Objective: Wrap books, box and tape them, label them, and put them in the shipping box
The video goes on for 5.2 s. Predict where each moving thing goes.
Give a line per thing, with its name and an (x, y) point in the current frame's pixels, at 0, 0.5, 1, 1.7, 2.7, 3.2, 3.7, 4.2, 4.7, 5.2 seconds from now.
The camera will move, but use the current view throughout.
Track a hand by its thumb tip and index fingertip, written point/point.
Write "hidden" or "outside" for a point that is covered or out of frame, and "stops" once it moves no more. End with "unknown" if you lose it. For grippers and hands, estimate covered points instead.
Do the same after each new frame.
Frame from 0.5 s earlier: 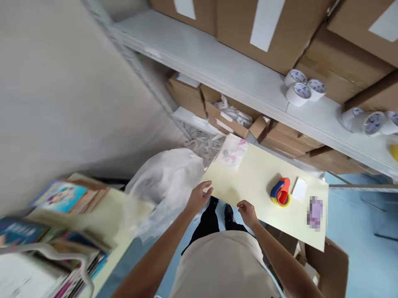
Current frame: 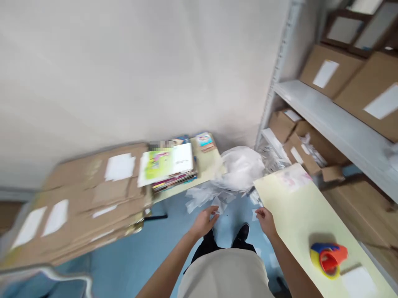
large flattened cardboard box with white labels: (78, 203) (78, 203) (78, 203) (78, 203) (78, 210) outside outside (149, 193) outside (302, 293)
small flattened cardboard box with white label: (115, 175) (115, 175) (115, 175) (107, 189) (47, 215) (68, 204) (53, 203) (53, 203) hidden hidden
left hand: (217, 215)/(220, 209) (118, 264)/(124, 252) (74, 272)/(84, 261) (67, 214)/(64, 219) outside/(1, 250) (19, 239)/(8, 232) unknown
right hand: (257, 213)/(256, 213) (181, 226)/(186, 224) (122, 220)/(136, 206) (123, 204)/(135, 188) (89, 209)/(99, 197) outside/(16, 200) outside/(55, 217) outside/(208, 284) unknown

